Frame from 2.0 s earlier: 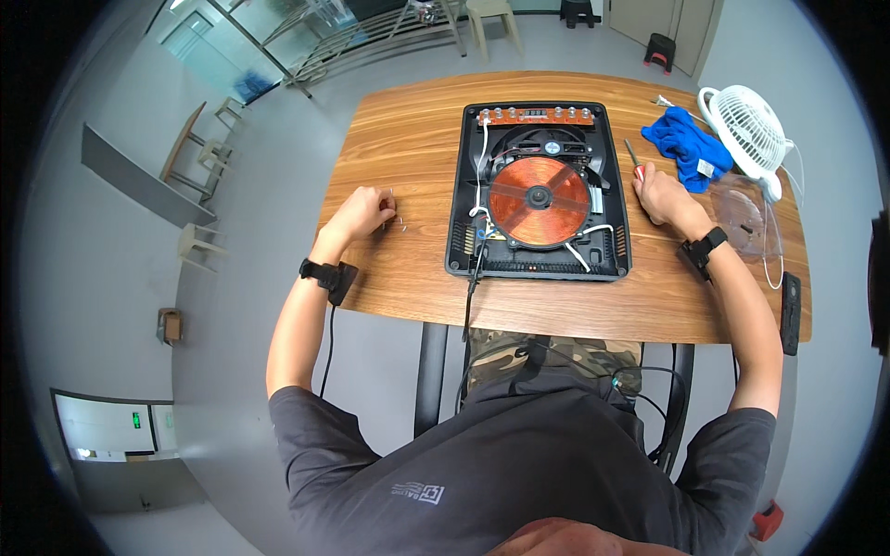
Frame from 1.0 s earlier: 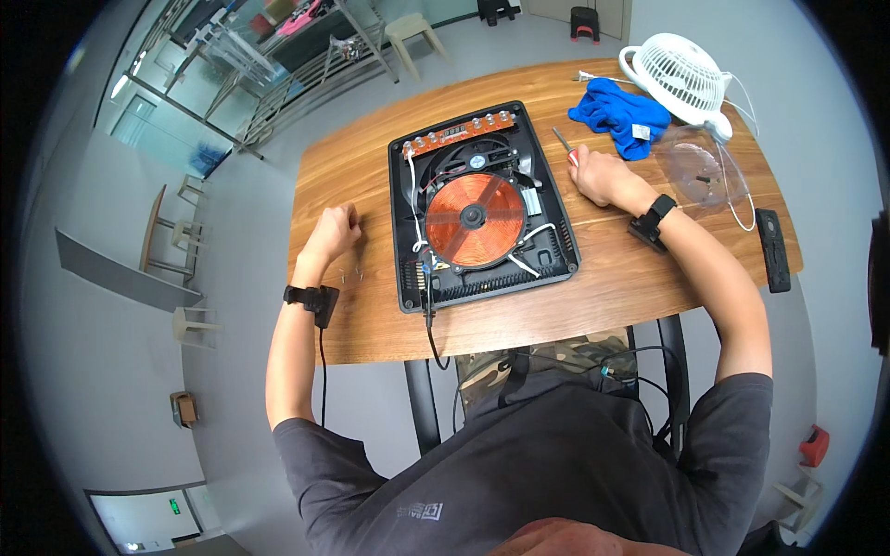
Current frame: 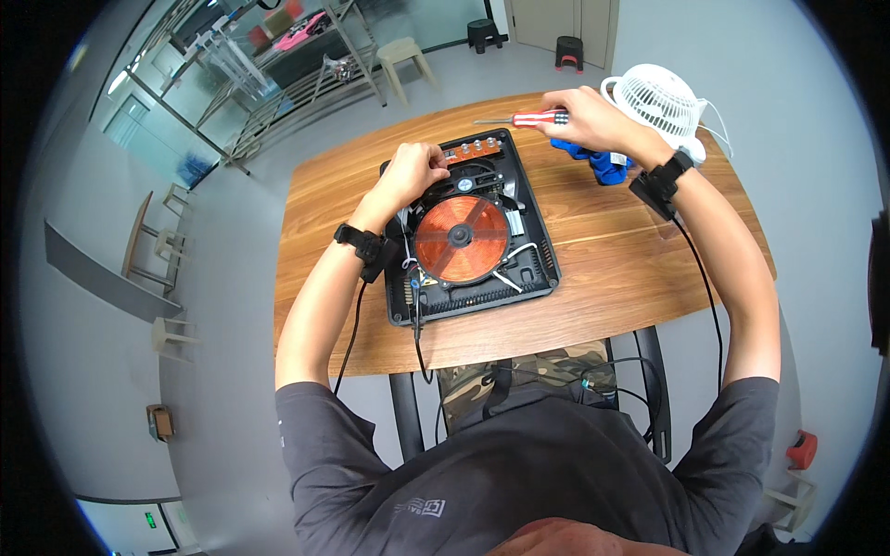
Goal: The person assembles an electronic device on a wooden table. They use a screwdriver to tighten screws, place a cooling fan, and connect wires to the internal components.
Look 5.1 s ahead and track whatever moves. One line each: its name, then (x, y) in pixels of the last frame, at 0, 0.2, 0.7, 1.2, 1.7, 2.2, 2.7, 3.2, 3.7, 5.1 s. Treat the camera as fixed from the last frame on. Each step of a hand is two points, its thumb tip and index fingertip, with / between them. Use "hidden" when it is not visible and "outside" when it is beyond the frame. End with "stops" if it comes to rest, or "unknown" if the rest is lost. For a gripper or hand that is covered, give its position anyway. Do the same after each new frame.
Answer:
red stars-and-stripes screwdriver: (523, 120) (505, 141) (496, 160) (497, 163) (501, 158) (506, 151) (513, 111) (505, 114) (501, 113) (497, 112)
left hand: (445, 174)/(439, 169) (451, 179)/(445, 172) (453, 183)/(445, 179) (455, 187)/(448, 180) (462, 184)/(451, 178) (471, 180)/(459, 172) (498, 148)/(484, 144) (500, 149)/(494, 141) (500, 152)/(495, 147) (503, 143)/(490, 133)
right hand: (545, 129)/(547, 114) (527, 145)/(529, 128) (521, 161)/(520, 145) (521, 163)/(519, 147) (522, 158)/(524, 145) (526, 154)/(525, 135) (525, 114)/(527, 91) (516, 115)/(515, 91) (500, 111)/(500, 89) (479, 96)/(493, 87)

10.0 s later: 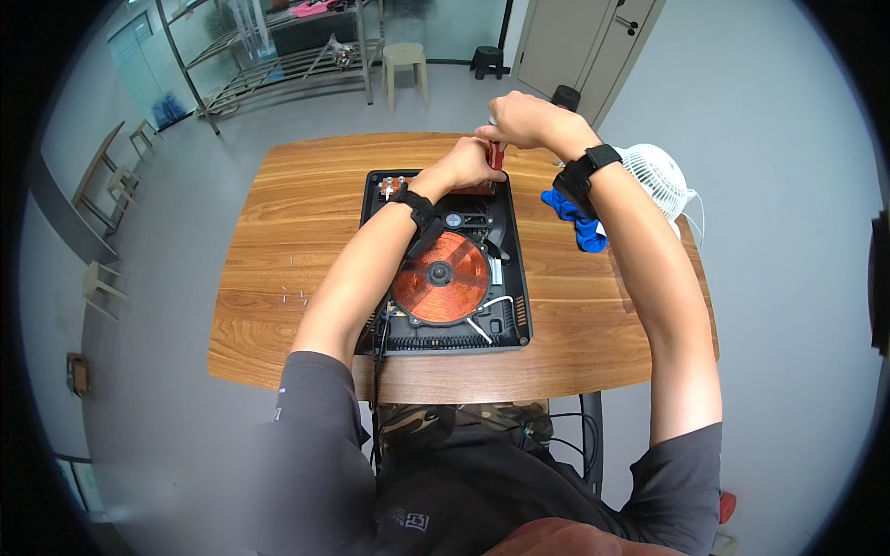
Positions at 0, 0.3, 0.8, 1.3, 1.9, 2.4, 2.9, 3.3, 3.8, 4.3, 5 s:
red stars-and-stripes screwdriver: (496, 154) (500, 155) (505, 153) (500, 154) (496, 155) (491, 158) (498, 157) (515, 145) (509, 153) stops
small silver screw: hidden hidden hidden hidden (283, 293) (347, 249) (423, 203) (483, 171) (483, 182) stops
left hand: (500, 180)/(492, 165) (503, 179)/(496, 163) (386, 190)/(386, 182) (281, 280)/(279, 276) (286, 283)/(279, 283) (283, 254)/(280, 252) (438, 179)/(437, 174) (473, 180)/(477, 172) (478, 183)/(481, 176) stops
right hand: (484, 136)/(505, 124) (491, 139)/(504, 120) (500, 135)/(512, 117) (495, 133)/(503, 115) (491, 133)/(499, 118) (485, 134)/(488, 127) (492, 140)/(506, 126) (519, 127)/(529, 120) (511, 133)/(522, 124) stops

